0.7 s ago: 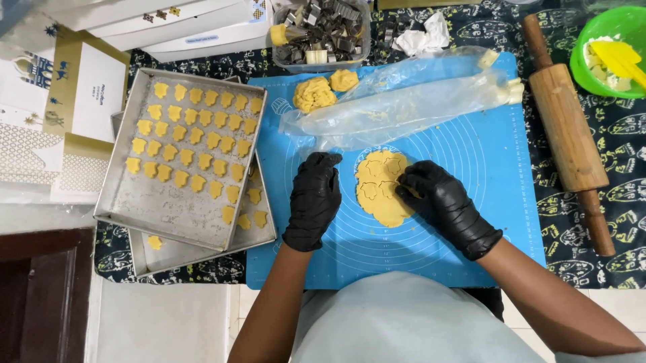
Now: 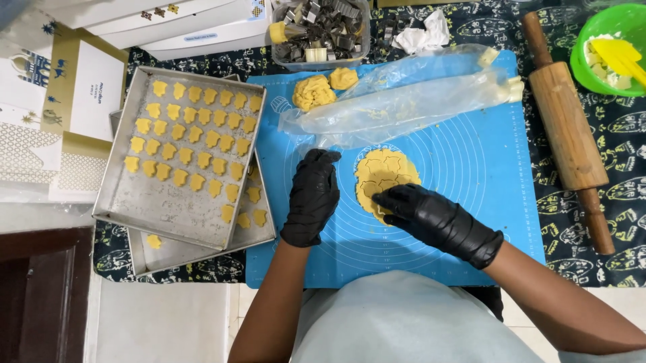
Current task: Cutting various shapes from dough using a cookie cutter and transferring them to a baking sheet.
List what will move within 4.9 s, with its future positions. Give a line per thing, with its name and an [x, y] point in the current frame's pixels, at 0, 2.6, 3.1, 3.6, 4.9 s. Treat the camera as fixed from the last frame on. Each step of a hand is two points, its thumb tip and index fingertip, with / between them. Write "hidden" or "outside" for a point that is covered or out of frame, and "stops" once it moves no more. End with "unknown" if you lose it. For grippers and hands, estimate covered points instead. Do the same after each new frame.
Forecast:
yellow plastic spatula: [618, 56] hidden hidden [540, 78] [396, 123]
left hand: [337, 168]/[338, 152] [353, 167]/[346, 154] [356, 167]/[349, 158] [356, 170]/[357, 158] [348, 162]/[368, 131]

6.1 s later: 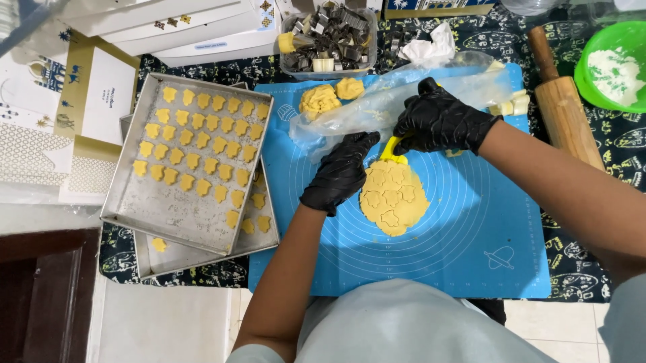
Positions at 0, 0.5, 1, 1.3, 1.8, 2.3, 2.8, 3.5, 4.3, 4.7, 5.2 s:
yellow plastic spatula: [394, 147] [401, 148] [405, 143] [411, 136] [423, 144] [428, 145] [432, 150] [428, 152] stops
cut-out dough cookie: [378, 176] [378, 176] [380, 158] [383, 147] [387, 153] [382, 158] [383, 156] [148, 180] [210, 206] [215, 212] [212, 214]
cut-out dough cookie: [397, 174] [397, 174] [398, 164] [400, 153] [405, 161] [413, 158] [416, 161] [415, 159] [411, 168] [410, 167] [413, 163]
left hand: [370, 157]/[371, 132] [364, 157]/[368, 136] [362, 149]/[364, 133] [367, 155]/[362, 139] [383, 155]/[372, 140] [387, 163]/[383, 146] [385, 165]/[379, 150] [152, 186]/[144, 180] [210, 210]/[202, 200] [206, 209]/[209, 208] [219, 188]/[215, 183]
right hand: [403, 160]/[399, 138] [407, 155]/[407, 137] [408, 151]/[417, 134] [420, 141]/[424, 124] [423, 152]/[439, 130] [434, 158]/[449, 133] [438, 163]/[455, 135] [438, 161]/[457, 145] [434, 166]/[451, 147] [433, 166]/[449, 148] [439, 164]/[451, 148]

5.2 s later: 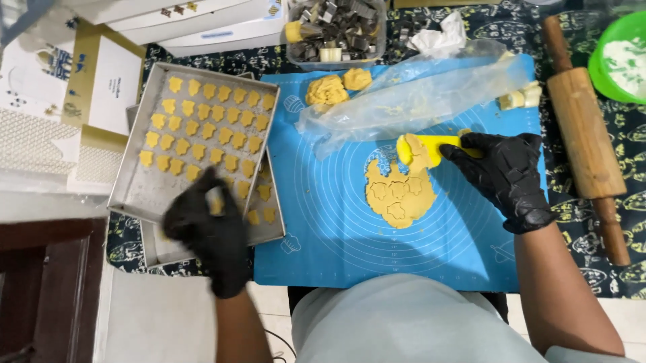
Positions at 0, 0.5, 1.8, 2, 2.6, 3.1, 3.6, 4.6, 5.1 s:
yellow plastic spatula: [432, 147] [423, 149] [430, 145] [431, 147] [434, 145] [432, 145] [439, 144] [426, 136] [396, 142]
cut-out dough cookie: [419, 155] [405, 152] [201, 194] stops
left hand: [224, 178]/[221, 173] [401, 164]/[387, 143] [200, 198]/[196, 193] [198, 196]/[195, 191] [215, 206]/[212, 203] [219, 204]/[213, 200] [202, 204]/[194, 190] [345, 184]/[346, 163] [341, 186]/[343, 159]
right hand: [445, 157]/[458, 140] [429, 163]/[447, 149] [456, 154]/[456, 142] [458, 156]/[455, 143] [459, 155]/[458, 142] [458, 156]/[456, 142] [466, 155]/[463, 139] [447, 128]/[448, 121] [407, 127]/[413, 125]

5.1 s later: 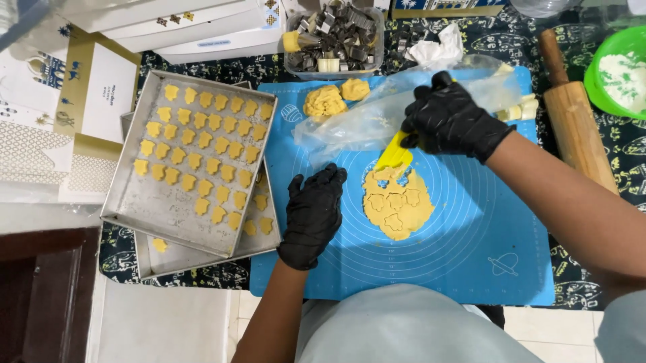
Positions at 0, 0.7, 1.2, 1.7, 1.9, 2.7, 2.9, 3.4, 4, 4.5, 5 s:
yellow plastic spatula: [397, 152] [383, 167] [389, 154] [409, 145] [413, 147] [417, 159] [420, 160] [437, 144] [433, 161] [421, 169] [427, 165]
cut-out dough cookie: [378, 203] [378, 203] [371, 178] [379, 161] [381, 163] [182, 198] stops
cut-out dough cookie: [396, 202] [396, 202] [396, 202] [396, 202] [396, 202] [396, 202] [396, 202] [396, 202] [396, 202] [396, 202] [398, 180]
cut-out dough cookie: [412, 198] [412, 198] [412, 198] [412, 198] [412, 198] [412, 198] [412, 198] [412, 198] [412, 198] [412, 198] [417, 184]
left hand: [341, 196]/[344, 168] [340, 198]/[341, 167] [349, 180]/[351, 165] [372, 166]/[359, 150] [378, 167]/[365, 151] [179, 205]/[174, 196] [178, 203]/[176, 197] [208, 196]/[208, 185] [340, 198]/[350, 173] [347, 195]/[348, 167] [372, 188]/[376, 168]
right hand: [408, 137]/[414, 135] [397, 173]/[396, 160] [401, 161]/[404, 139] [419, 161]/[425, 138] [422, 160]/[429, 141] [429, 166]/[437, 161] [432, 167]/[442, 162] [465, 143]/[472, 145] [447, 158]/[454, 138] [422, 178]/[426, 166] [438, 170]/[444, 159]

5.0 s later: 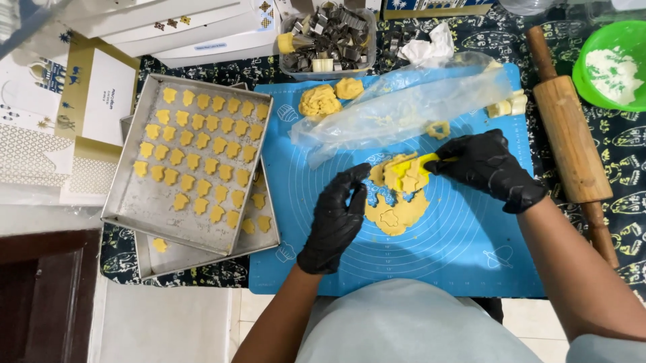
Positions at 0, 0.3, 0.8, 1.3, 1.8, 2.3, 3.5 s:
yellow plastic spatula: [420, 162] [420, 163] [420, 166] [427, 168] [433, 169] [432, 162] [423, 163]
cut-out dough cookie: [391, 176] [390, 174] [380, 174] [150, 183] [159, 194] stops
cut-out dough cookie: [410, 180] [409, 180] [407, 181] [418, 183] [423, 181] [420, 172] [274, 146]
left hand: [366, 185]/[369, 165] [381, 178]/[378, 160] [380, 180]/[373, 163] [155, 194]/[144, 180] [152, 198]/[154, 188] [257, 196]/[259, 174] [256, 165]/[257, 147]
right hand: [430, 167]/[436, 156] [432, 169]/[441, 153] [429, 173]/[445, 156] [442, 173]/[455, 158] [448, 177]/[462, 162] [446, 166]/[460, 152] [438, 169]/[450, 165]

